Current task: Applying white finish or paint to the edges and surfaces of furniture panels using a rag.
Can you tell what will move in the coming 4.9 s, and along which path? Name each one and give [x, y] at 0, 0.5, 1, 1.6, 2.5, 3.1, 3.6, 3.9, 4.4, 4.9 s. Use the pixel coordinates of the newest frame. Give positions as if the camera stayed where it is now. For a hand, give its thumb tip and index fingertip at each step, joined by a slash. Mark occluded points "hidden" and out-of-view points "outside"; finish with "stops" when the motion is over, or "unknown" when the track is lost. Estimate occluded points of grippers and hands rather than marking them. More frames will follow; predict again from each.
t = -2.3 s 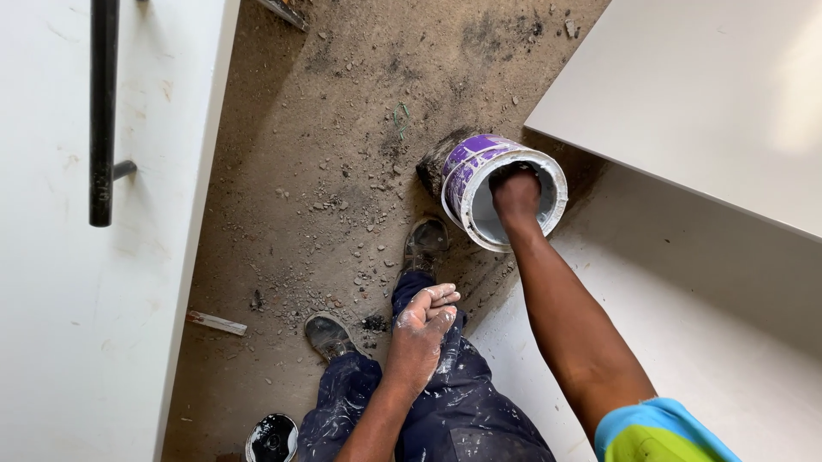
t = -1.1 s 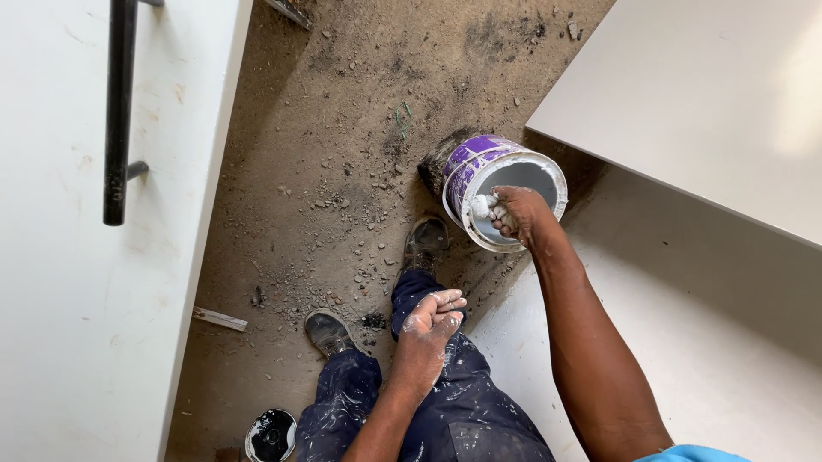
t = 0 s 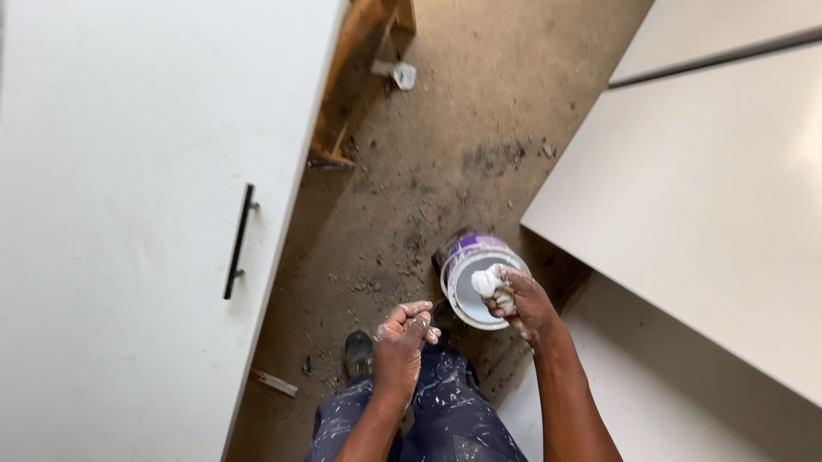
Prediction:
purple and white paint bucket: [483, 278] [483, 278] [483, 278] [483, 278] [492, 283] [531, 121] outside outside outside outside
paint-soaked white rag: [492, 287] [509, 119] outside [577, 91] [556, 256] [539, 125] outside outside outside outside
left hand: [426, 318]/[430, 306] [409, 120]/[411, 106] outside [497, 67]/[505, 67] [460, 251]/[464, 243] [489, 171]/[491, 171] outside outside outside outside
right hand: [500, 272]/[488, 279] [532, 99]/[506, 101] outside [594, 77]/[578, 77] [576, 245]/[567, 245] [555, 114]/[547, 116] outside outside outside outside

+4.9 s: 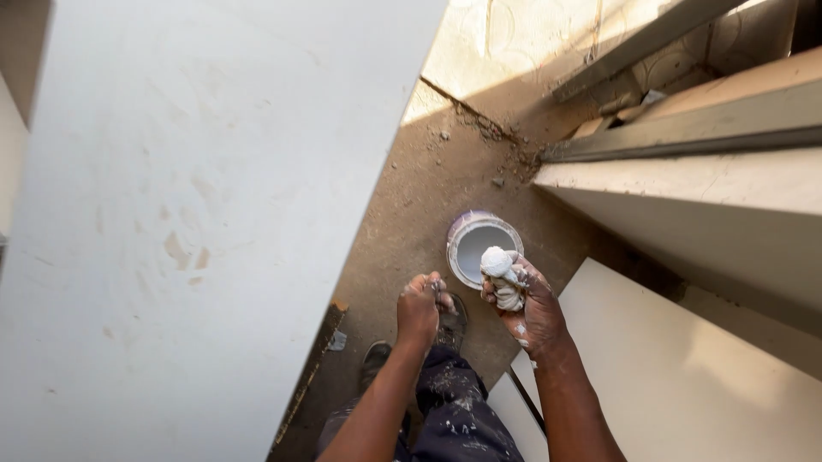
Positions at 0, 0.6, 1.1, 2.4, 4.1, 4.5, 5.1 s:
paint-soaked white rag: [502, 273] [480, 178] [470, 137] [413, 157] hidden [457, 71] [383, 198]
left hand: [433, 274]/[445, 287] [435, 252]/[439, 237] [450, 264]/[457, 229] [487, 249]/[494, 238] [479, 284]/[484, 280] [481, 299]/[484, 290] [481, 316]/[487, 308]
right hand: [513, 271]/[505, 259] [493, 180]/[481, 162] [484, 136]/[474, 120] [413, 161]/[419, 159] unknown

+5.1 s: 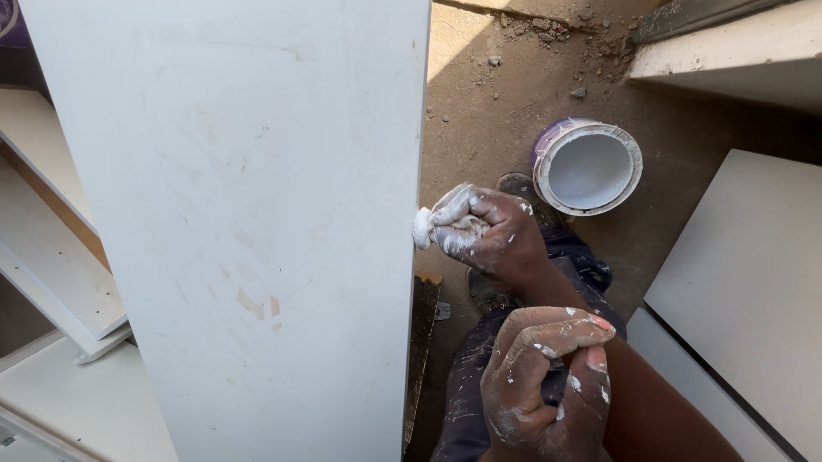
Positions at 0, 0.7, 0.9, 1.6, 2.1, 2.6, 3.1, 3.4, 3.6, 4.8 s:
paint-soaked white rag: [433, 228] [561, 191] [546, 170] [554, 174] [540, 185] [539, 178] [552, 181] [549, 178] [544, 187] [549, 212]
left hand: [600, 355]/[603, 342] [564, 293]/[559, 276] [572, 279]/[568, 265] [565, 256]/[561, 246] [568, 256]/[564, 247] [566, 256]/[565, 249] [564, 258]/[564, 251] [563, 260]/[564, 252] [565, 262]/[566, 253] [546, 271]/[544, 263]
right hand: [440, 247]/[441, 233] [556, 198]/[567, 191] [552, 172]/[556, 167] [568, 163]/[560, 165] [551, 176]/[554, 169] [541, 169]/[541, 175] [549, 166]/[549, 172] [556, 172]/[558, 164] [552, 182]/[549, 184] [559, 203]/[554, 199]

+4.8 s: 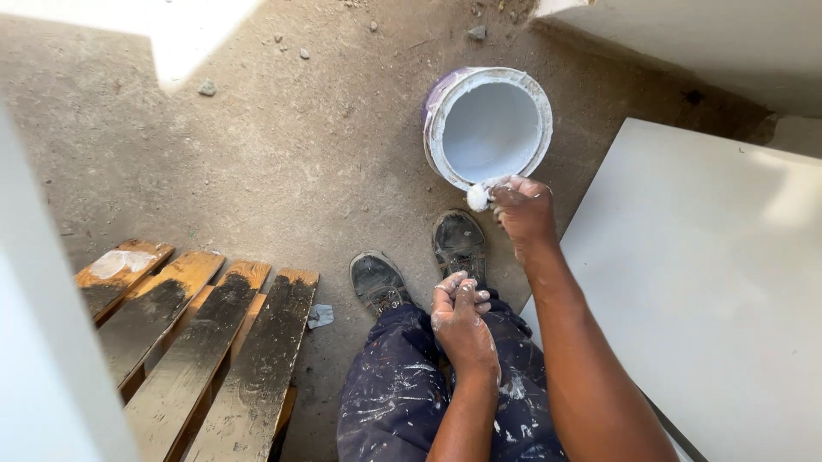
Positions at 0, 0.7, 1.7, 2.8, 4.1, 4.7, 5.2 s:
paint-soaked white rag: [482, 198] [330, 318] hidden hidden outside outside outside
left hand: [466, 284]/[465, 270] outside unknown
right hand: [497, 186]/[491, 178] [341, 344]/[332, 261] unknown

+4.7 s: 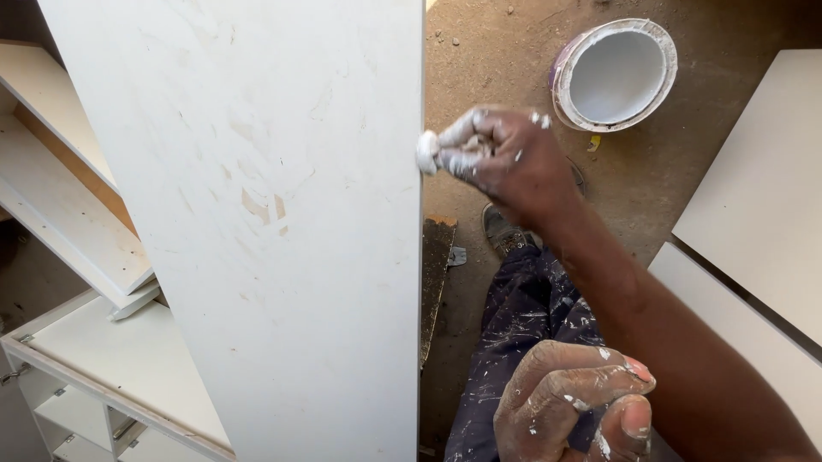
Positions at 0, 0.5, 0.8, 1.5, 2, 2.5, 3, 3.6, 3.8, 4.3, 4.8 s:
purple and white paint bucket: [613, 76] [613, 76] [613, 76] [613, 76] [613, 76] [613, 76] [598, 103] [616, 187] [612, 228] [600, 246] [593, 251]
paint-soaked white rag: [434, 153] [447, 295] [616, 148] [629, 144] [673, 161] [658, 163] [655, 155] [683, 176] [672, 209] [628, 288] [589, 254]
right hand: [452, 161]/[451, 153] [462, 299]/[459, 290] [608, 160]/[625, 136] [627, 140]/[630, 139] [688, 147]/[666, 153] [678, 144]/[652, 149] [671, 131]/[648, 141] [704, 164]/[672, 168] [696, 198]/[667, 202] [631, 284]/[626, 280] [592, 266]/[594, 259]

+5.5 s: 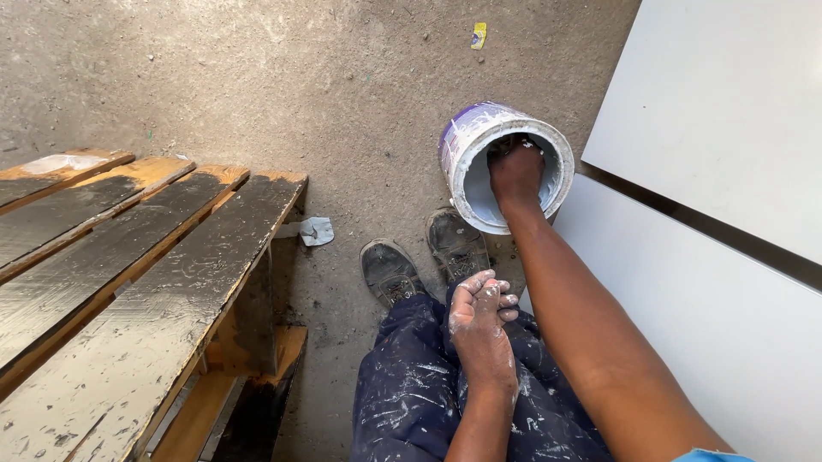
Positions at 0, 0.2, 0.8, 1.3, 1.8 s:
paint-soaked white rag: [497, 185] [496, 186] [492, 191] [482, 191] [507, 319]
left hand: [492, 288]/[492, 270] [490, 286]/[492, 269] [482, 289]/[484, 271] [476, 295]/[478, 279] [473, 411]/[488, 402]
right hand: [498, 152]/[504, 152] [498, 146]/[503, 147] [505, 183]/[492, 183] [490, 178]/[487, 182] [519, 310]/[480, 288]

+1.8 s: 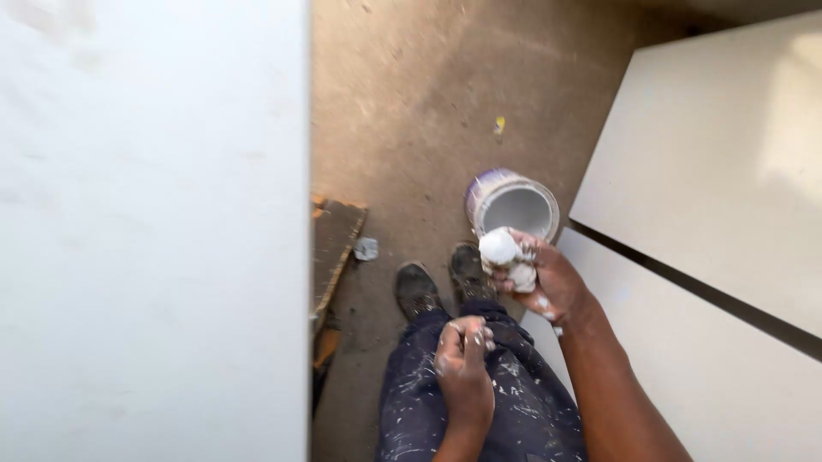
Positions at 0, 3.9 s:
paint-soaked white rag: [506, 257] [292, 233]
right hand: [515, 247]/[492, 240] [295, 234]/[297, 227]

